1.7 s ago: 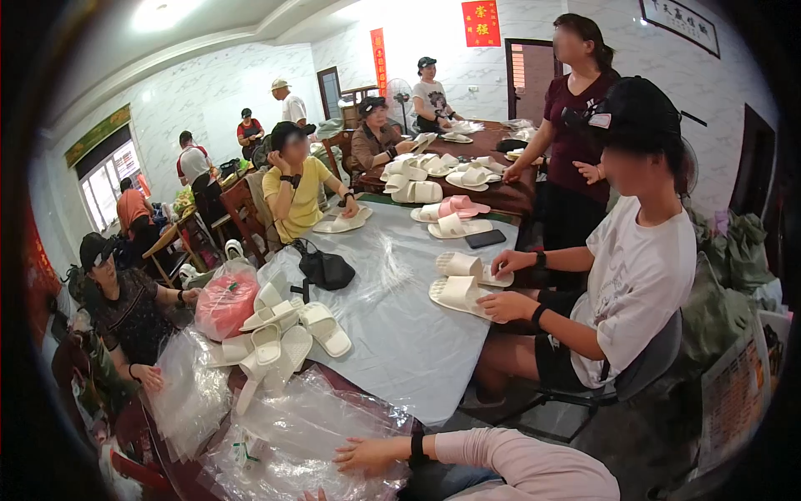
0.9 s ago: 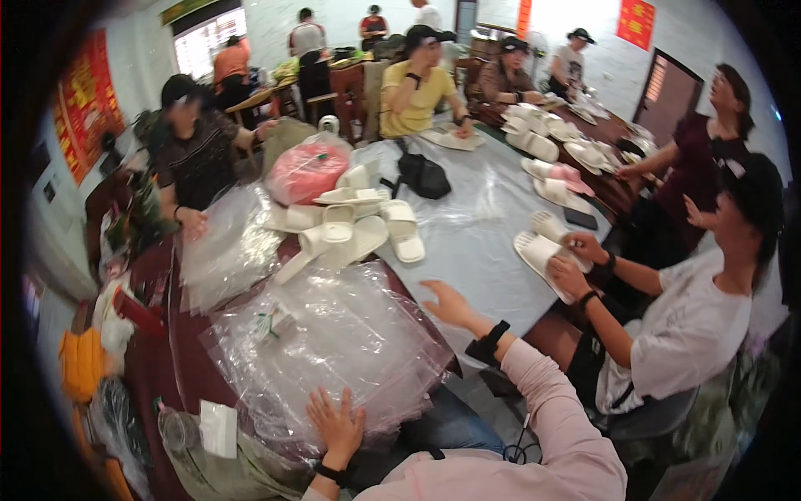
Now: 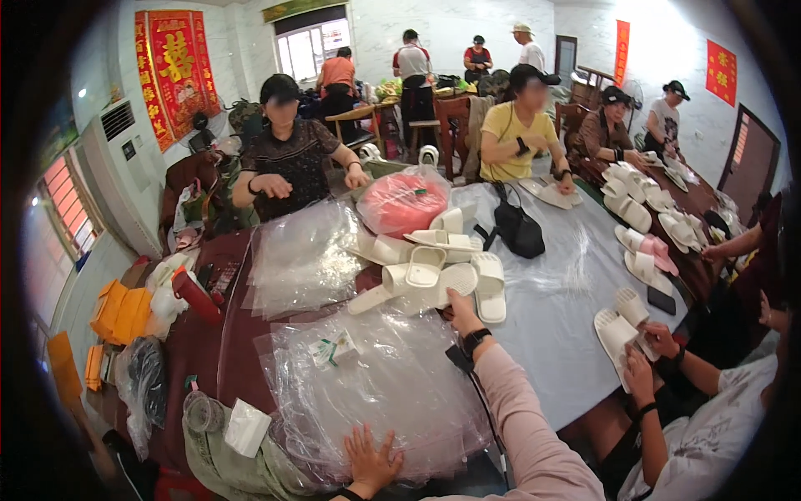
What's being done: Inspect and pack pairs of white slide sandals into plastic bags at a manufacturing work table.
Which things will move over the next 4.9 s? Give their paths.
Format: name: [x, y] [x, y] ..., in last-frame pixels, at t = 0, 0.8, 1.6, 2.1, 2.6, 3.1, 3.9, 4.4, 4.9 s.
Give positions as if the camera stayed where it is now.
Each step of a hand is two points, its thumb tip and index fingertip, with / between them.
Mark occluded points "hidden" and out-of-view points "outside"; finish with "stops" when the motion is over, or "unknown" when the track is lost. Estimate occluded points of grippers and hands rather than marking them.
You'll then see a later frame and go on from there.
white slide sandal: [448, 284] [540, 314] [562, 301] [556, 326] [540, 300] [489, 322] [555, 305] [548, 340] [475, 375]
white slide sandal: [419, 297] [506, 345] [519, 328] [523, 368] [502, 325] [460, 343] [530, 337] [510, 325] [437, 368]
white slide sandal: [419, 269] [478, 318] [471, 317] [480, 345] [457, 317] [478, 332] [513, 356] [462, 376] [398, 395]
white slide sandal: hidden hidden hidden [527, 330] [500, 277] hidden hidden [477, 314] [408, 347]
left hand: [401, 454]/[391, 431] [399, 452]/[390, 431] [399, 453]/[390, 431] [399, 453]/[390, 431] [400, 453]/[390, 432] [398, 454]/[390, 432] [399, 452]/[391, 430] [398, 450]/[384, 427] [412, 413]/[384, 401]
right hand: [445, 290]/[447, 290] [549, 312]/[556, 294] [576, 293]/[578, 281] [559, 322]/[572, 305] [548, 286]/[554, 269] [500, 311]/[506, 295] [565, 291]/[544, 293] [545, 312]/[512, 314] [471, 352]/[446, 352]

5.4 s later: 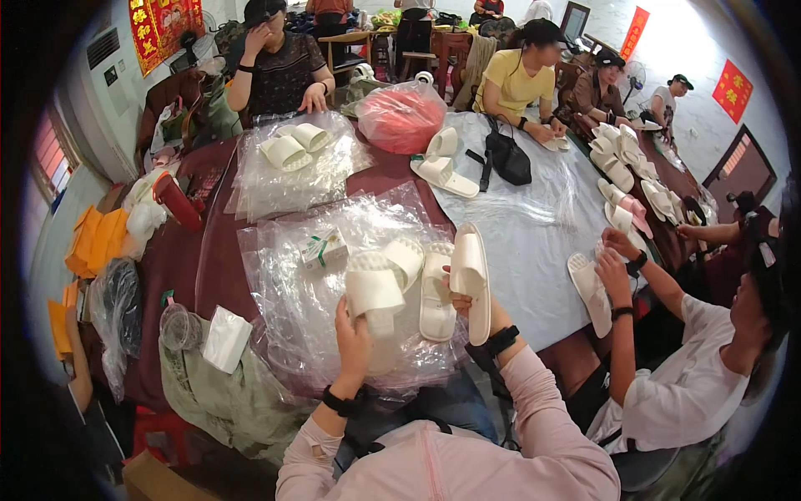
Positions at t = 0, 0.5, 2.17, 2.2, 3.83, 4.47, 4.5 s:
white slide sandal: [471, 278] [469, 289] [447, 335] [449, 334] [504, 316] [452, 279] [447, 285]
white slide sandal: [437, 294] [437, 294] [437, 294] [437, 294] [437, 294] [400, 310] [407, 309]
white slide sandal: [373, 291] [375, 297] [350, 300] [355, 299] [392, 180] [366, 193] [366, 193]
white slide sandal: [402, 263] [397, 269] [386, 271] [390, 266] [354, 167] stops
left hand: [361, 312]/[344, 295] [357, 311]/[346, 294] [349, 305]/[357, 280] [350, 303]/[356, 279] [425, 285]/[406, 254] [404, 326]/[400, 315] [404, 323]/[401, 313]
right hand: [466, 274]/[448, 270] [463, 288]/[447, 282] [434, 320]/[413, 313] [439, 318]/[417, 311] [499, 291]/[463, 286] [467, 263]/[445, 251] [466, 262]/[449, 250]

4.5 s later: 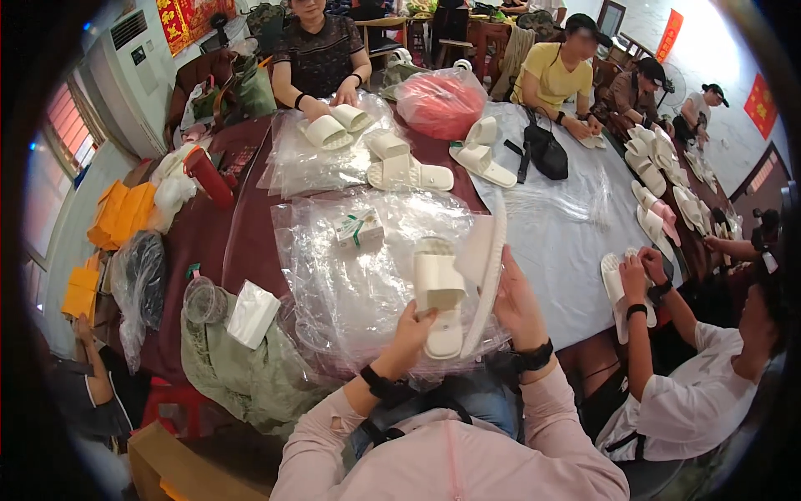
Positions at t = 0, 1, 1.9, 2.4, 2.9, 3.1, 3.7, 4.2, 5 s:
white slide sandal: [483, 273] [484, 268] [451, 256] [446, 289] [448, 289] [446, 290] [460, 324] [449, 336] [470, 279]
white slide sandal: [439, 294] [426, 287] [420, 288] [425, 329] [424, 327] [420, 327] [476, 373] [465, 386] [433, 301]
bundle of cards with green tie: [359, 228] [359, 228] [359, 228] [360, 228] [327, 216] [309, 219] stops
clear plastic bag: [382, 278] [382, 278] [382, 278] [382, 278] [382, 278] [382, 278] [382, 278] [408, 280] [425, 289]
left hand: [436, 309]/[433, 298] [417, 358]/[415, 330] [408, 355]/[409, 330] [360, 247]/[346, 220] [332, 233]/[314, 228] [315, 234]/[291, 214] [390, 336]/[387, 306] [391, 307]/[395, 289] [458, 366]/[476, 343]
right hand: [505, 251]/[488, 237] [452, 294]/[471, 277] [444, 276]/[446, 270] [444, 318]/[440, 307] [447, 318]/[442, 307] [444, 318]/[439, 309] [477, 354]/[463, 339] [468, 366]/[452, 352] [452, 311]/[459, 300]

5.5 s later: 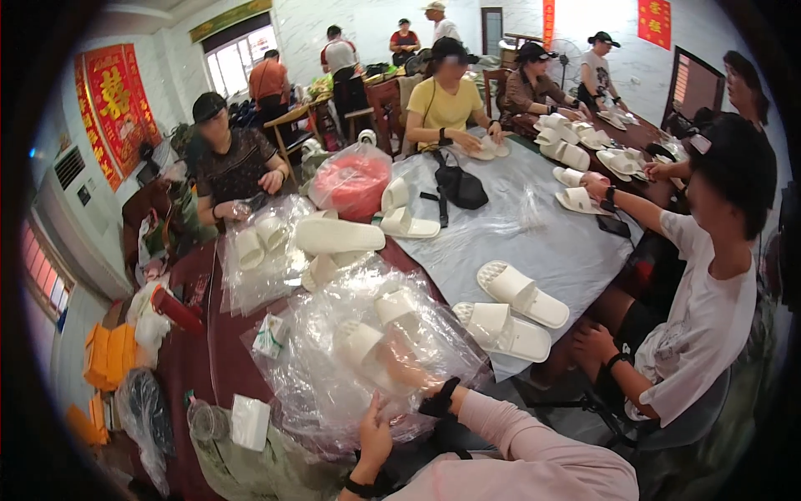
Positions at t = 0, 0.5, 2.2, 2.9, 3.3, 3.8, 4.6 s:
white slide sandal: [402, 313] [407, 323] [303, 427] hidden hidden hidden hidden
white slide sandal: [365, 348] [369, 348] [304, 454] hidden hidden hidden hidden
clear plastic bag: [365, 351] [365, 343] [323, 425] hidden hidden hidden hidden
clear plastic bag: hidden hidden hidden [470, 312] [383, 364] [363, 366] [363, 363]
green woven sack: [257, 470] [257, 470] [255, 487] [272, 471] [286, 474] [288, 475] [307, 477]
left hand: [387, 417]/[376, 389] [371, 405]/[363, 381] [334, 495]/[318, 491] [359, 490]/[352, 490] [352, 481]/[347, 475] [402, 476]/[381, 462] outside
right hand: [390, 364]/[392, 351] [416, 418]/[400, 377] [352, 373]/[345, 367] [323, 457]/[300, 420] [434, 349]/[435, 320] [365, 393]/[370, 347] [348, 373]/[341, 345]

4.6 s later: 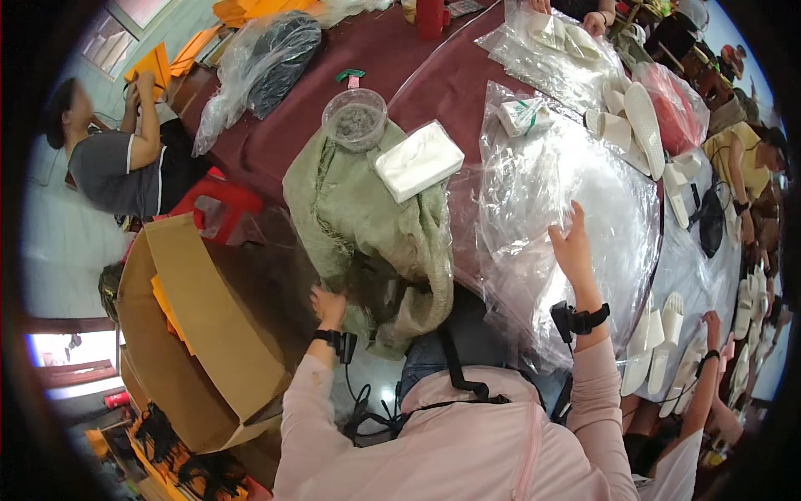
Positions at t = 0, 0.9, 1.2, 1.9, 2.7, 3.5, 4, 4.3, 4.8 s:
white slide sandal: [642, 344] [642, 344] [642, 344] [642, 344] [643, 323] [594, 265] [565, 266] [576, 273] [576, 273]
white slide sandal: [667, 336] [667, 336] [667, 336] [667, 336] [673, 327] [658, 272] [640, 251] [667, 268] [667, 268]
bundle of cards with green tie: [524, 116] [524, 116] [524, 116] [524, 116] [524, 116] [524, 116] [531, 116] [523, 113] [545, 107]
green woven sack: [372, 244] [356, 245] [370, 239] [399, 235] stops
left hand: [345, 290]/[338, 287] [391, 293]/[368, 261] [450, 310]/[439, 294] [533, 286]/[558, 258] [535, 287]/[557, 259] [536, 274]/[552, 234] [522, 131]/[520, 119] [511, 128]/[521, 108] [522, 124]/[532, 101]
right hand: [555, 229]/[575, 202] [549, 232]/[569, 206] [536, 263]/[554, 227] [624, 315]/[640, 297] [665, 328]/[668, 316] [621, 282]/[628, 272] [595, 268]/[601, 256] [585, 212]/[595, 188] [522, 169]/[533, 150]

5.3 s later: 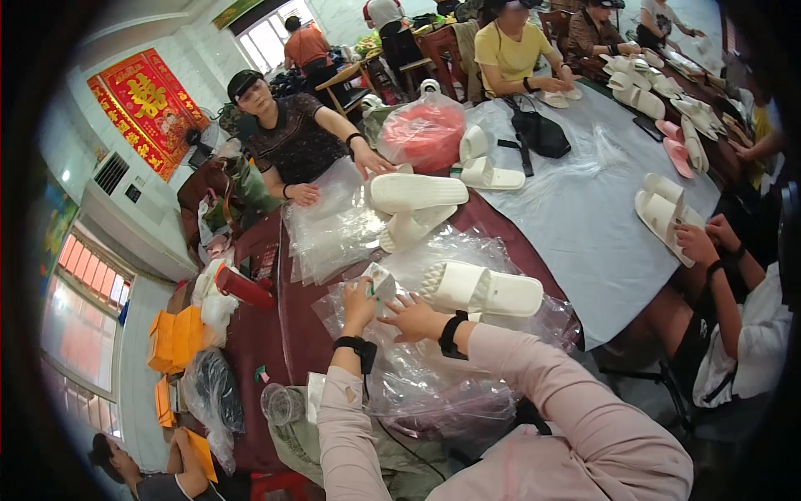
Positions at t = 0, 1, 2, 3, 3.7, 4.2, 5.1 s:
white slide sandal: [487, 351] [530, 357] [525, 410] [483, 374] [454, 333] [449, 339] [445, 320]
white slide sandal: [482, 291] [495, 308] [507, 366] [516, 331] [485, 296] [474, 296] [465, 284]
bundle of cards with green tie: [378, 283] [380, 305] stops
clear plastic bag: [438, 326] [434, 332] [448, 322] [461, 318] [459, 322] [452, 328] [454, 331]
left hand: [375, 297]/[369, 280] [460, 380]/[453, 357] [432, 356]/[428, 354] [422, 360]/[422, 355] [496, 374]/[499, 368] [503, 392]/[490, 367] [429, 362]/[418, 349]
right hand: [397, 344]/[381, 321] [531, 328]/[516, 317] [534, 382]/[519, 368] [498, 350]/[496, 342] [471, 327]/[476, 321] [482, 346]/[476, 315] [470, 308]/[465, 291]

